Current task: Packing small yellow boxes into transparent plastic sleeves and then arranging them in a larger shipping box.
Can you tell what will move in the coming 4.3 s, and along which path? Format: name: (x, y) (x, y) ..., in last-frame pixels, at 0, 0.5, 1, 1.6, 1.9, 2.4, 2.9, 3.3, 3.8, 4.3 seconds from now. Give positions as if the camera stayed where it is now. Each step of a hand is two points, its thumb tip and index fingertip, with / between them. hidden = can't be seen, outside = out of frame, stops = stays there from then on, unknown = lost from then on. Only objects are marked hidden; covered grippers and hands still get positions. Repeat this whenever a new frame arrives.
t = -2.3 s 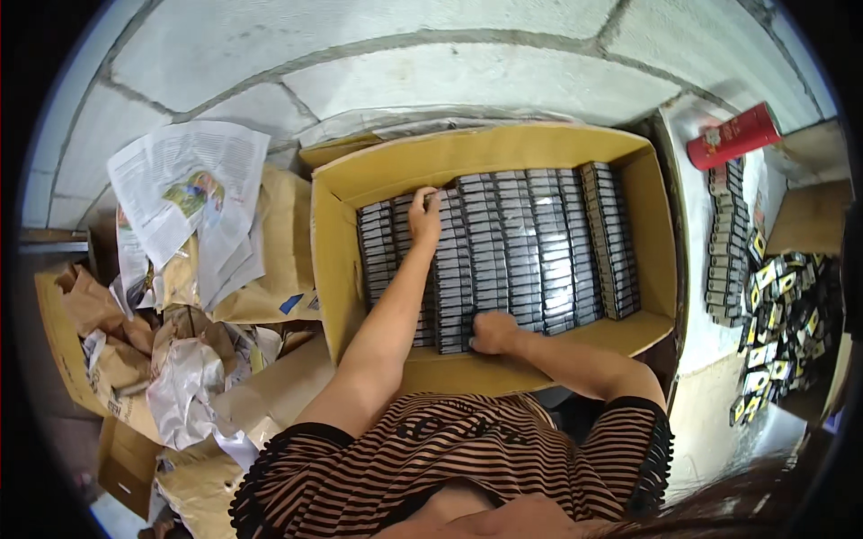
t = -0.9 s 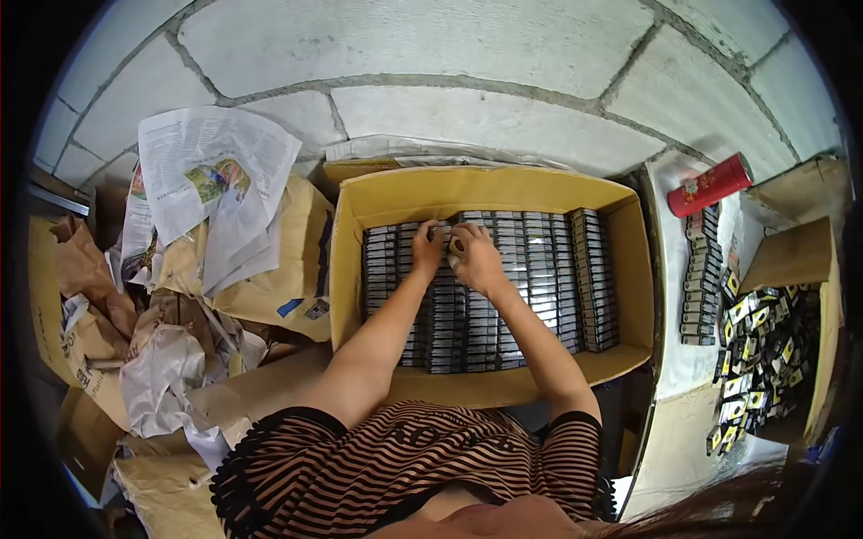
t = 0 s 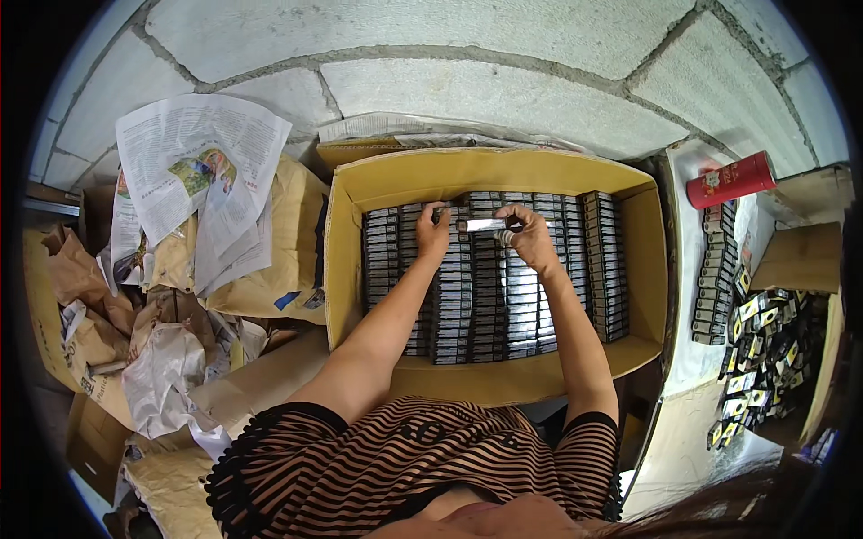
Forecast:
small black and yellow box: (485, 225) (470, 200) (431, 199) hidden hidden hidden hidden hidden hidden hidden
black-handled metal hook tool: hidden hidden hidden hidden hidden hidden outside (696, 517) outside outside
tangled clump of metal pins: hidden hidden hidden hidden hidden (715, 476) (715, 476) (715, 476) (666, 493) (684, 503)
left hand: (450, 211)/(444, 205) (446, 210)/(440, 204) (438, 200)/(425, 198) (430, 201)/(428, 202) (488, 217)/(485, 209) (492, 208)/(488, 204) (514, 198)/(514, 198) (683, 431)/(702, 430) (687, 470)/(706, 478) (722, 460)/(727, 459)
right hand: (495, 236)/(497, 222) (471, 195)/(487, 192) (433, 274)/(428, 254) (601, 371)/(603, 353) (594, 406)/(605, 385) (591, 472)/(606, 457) (632, 523)/(642, 519) (681, 516)/(682, 523) outside outside

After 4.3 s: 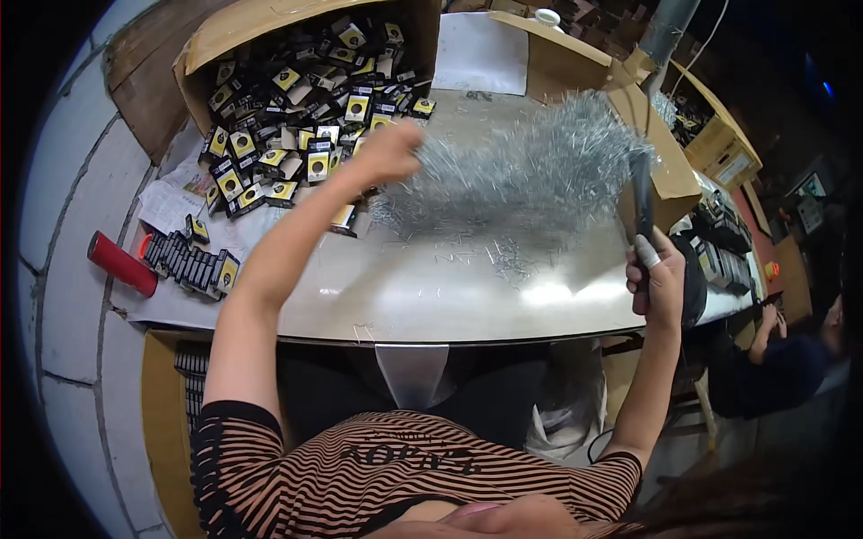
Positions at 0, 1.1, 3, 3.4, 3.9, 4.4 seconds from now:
black-handled metal hook tool: (643, 216) (549, 276) (594, 100) (556, 124) (552, 126) (559, 153)
tangled clump of metal pins: (519, 175) (444, 224) (535, 82) (513, 109) stops
small black and yellow box: hidden hidden hidden (428, 111) (428, 87) (429, 316)
left hand: (406, 160)/(407, 149) (348, 246)/(359, 221) outside (435, 116)/(427, 109) (417, 92)/(419, 78) (392, 308)/(404, 290)
right hand: (633, 240)/(629, 238) (547, 316)/(545, 315) (591, 99)/(584, 108) (561, 144)/(568, 146) (544, 156)/(555, 140) (437, 291)/(426, 304)

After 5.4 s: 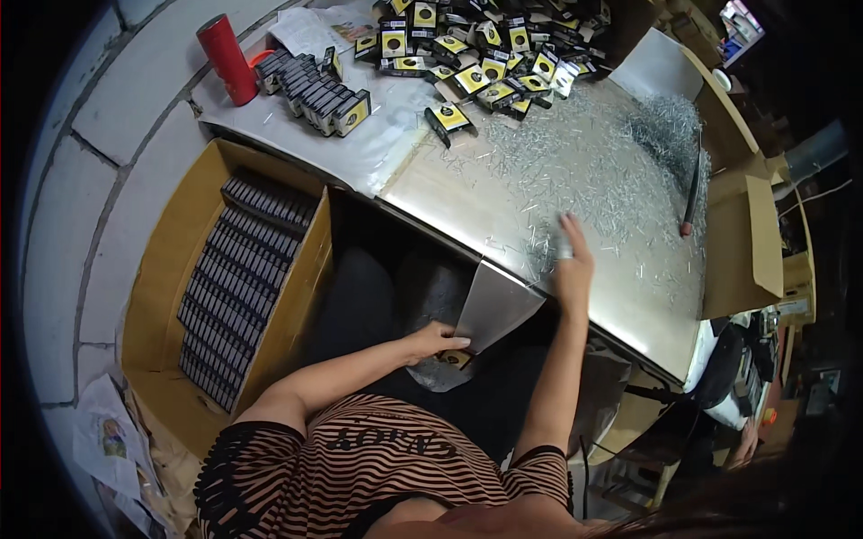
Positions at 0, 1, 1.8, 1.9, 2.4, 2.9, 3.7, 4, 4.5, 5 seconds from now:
small black and yellow box: (454, 356) (441, 373) (449, 354) (449, 352) (455, 348) (368, 133) stops
small black and yellow box: (449, 123) (449, 123) (449, 123) (449, 123) (449, 123) (448, 130) (437, 340) (445, 354) (433, 371) (448, 366)
left hand: (466, 349)/(465, 344) (439, 376)/(451, 360) (451, 358)/(453, 324) (449, 354)/(443, 306) (460, 343)/(462, 291) (421, 152)/(444, 121) (437, 346)/(442, 335) (459, 348)/(458, 342) (438, 372)/(452, 356) (440, 379)/(444, 337)
right hand: (555, 234)/(561, 213) (490, 352)/(486, 337) (471, 332)/(462, 321) (464, 334)/(459, 324) (474, 329)/(471, 318) (477, 235)/(473, 209) (523, 235)/(535, 211) (516, 313)/(511, 280) (469, 369)/(458, 349) (485, 350)/(459, 320)

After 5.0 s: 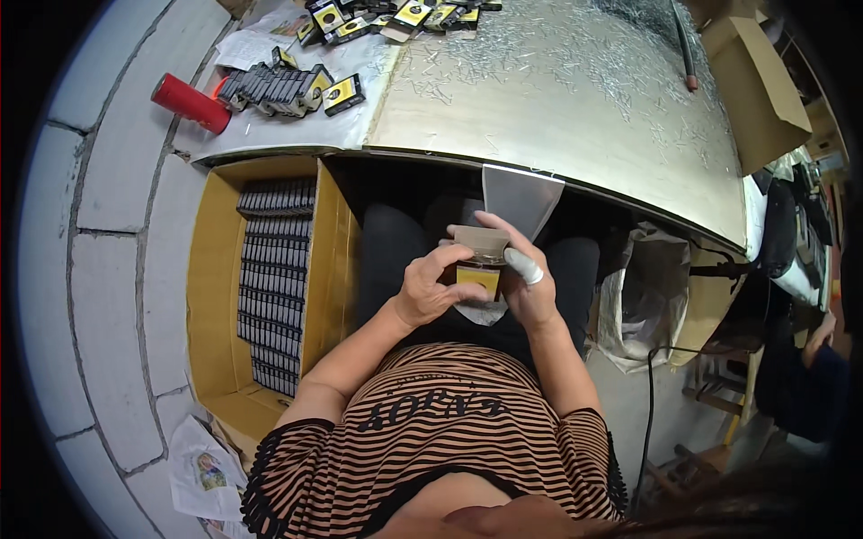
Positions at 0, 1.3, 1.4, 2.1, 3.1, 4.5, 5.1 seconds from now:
small black and yellow box: (477, 276) (475, 238) (436, 174) (332, 95) stops
small black and yellow box: (285, 59) (285, 59) (285, 59) hidden (462, 267) (494, 289) (508, 229)
left hand: (481, 295)/(468, 249) (481, 214)/(470, 198) (444, 157)/(424, 146) (321, 42)/(290, 35) (461, 273)/(472, 251) (496, 283)/(506, 269) (460, 258)/(487, 220)
right hand: (509, 249)/(477, 227) (504, 214)/(497, 201) (504, 184)/(497, 168) (580, 100)/(573, 83) (590, 118)/(598, 99) (534, 263)/(532, 251) (548, 218)/(546, 208)

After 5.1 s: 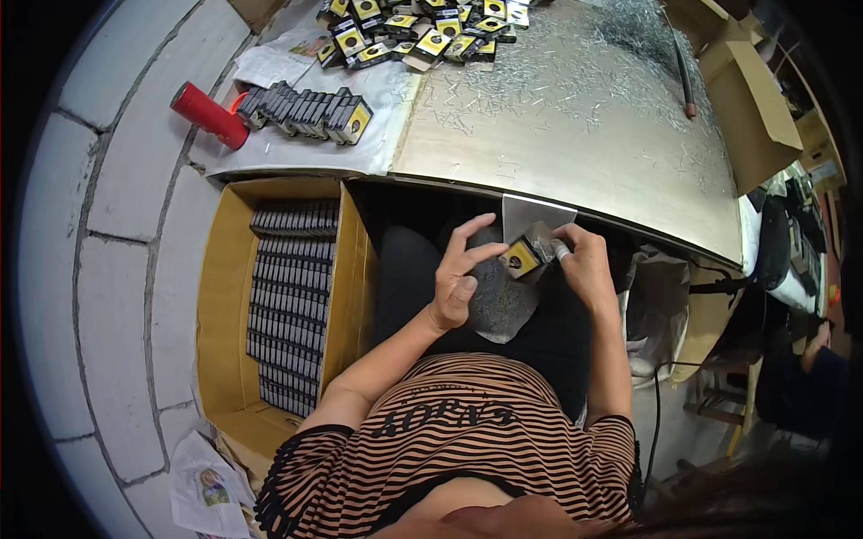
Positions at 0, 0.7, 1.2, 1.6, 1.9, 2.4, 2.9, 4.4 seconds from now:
small black and yellow box: (523, 256) (520, 267) (523, 277) (524, 279) (505, 289) (510, 293) hidden (372, 132)
small black and yellow box: (430, 47) (430, 47) (430, 47) (430, 47) (430, 47) (430, 47) (430, 47) (474, 264)
left hand: (485, 284)/(509, 249) (512, 271)/(511, 235) (518, 290)/(507, 233) (524, 300)/(521, 262) (511, 290)/(496, 253) (512, 290)/(498, 239) (417, 133)/(405, 121) (476, 276)/(477, 255)
right hand: (560, 246)/(558, 237) (549, 249)/(548, 235) (550, 249)/(531, 246) (536, 249)/(514, 234) (521, 260)/(509, 254) (524, 268)/(518, 263) (453, 190)/(444, 166) (544, 137)/(565, 116)

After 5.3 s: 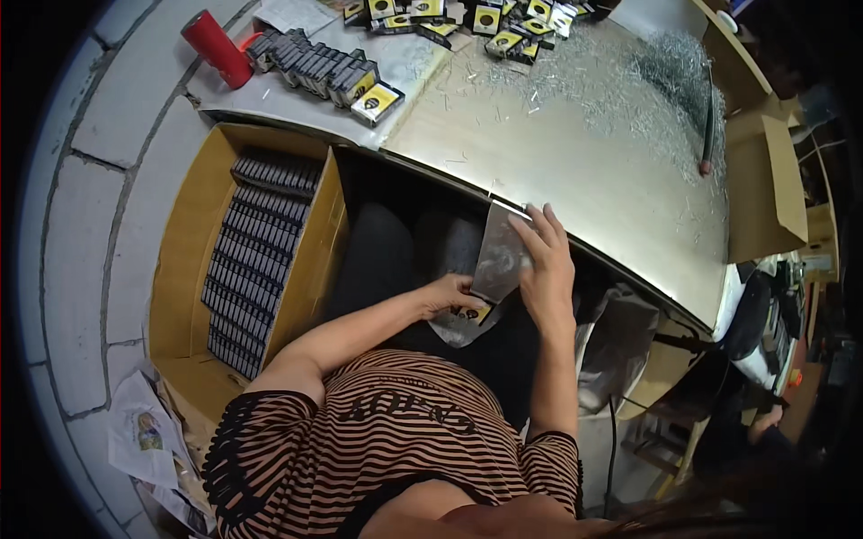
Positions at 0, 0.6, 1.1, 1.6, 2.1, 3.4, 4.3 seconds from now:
small black and yellow box: (471, 310) (473, 316) (491, 298) (474, 303) (471, 301) (399, 92) (399, 92)
small black and yellow box: (503, 44) (503, 44) (503, 44) (503, 44) (503, 44) (527, 43) (489, 131)
small black and yellow box: (526, 51) (526, 51) (526, 51) (526, 51) (526, 51) (555, 45) (515, 90)
left hand: (480, 306)/(486, 296) (463, 328)/(473, 314) (484, 311)/(491, 271) (479, 302)/(483, 263) (480, 296)/(490, 247) (538, 73)/(534, 47) (505, 123)/(507, 110)
right hand: (536, 254)/(518, 220) (514, 299)/(511, 285) (530, 283)/(505, 260) (500, 281)/(492, 271) (500, 284)/(496, 273) (583, 156)/(593, 135) (614, 203)/(613, 185)

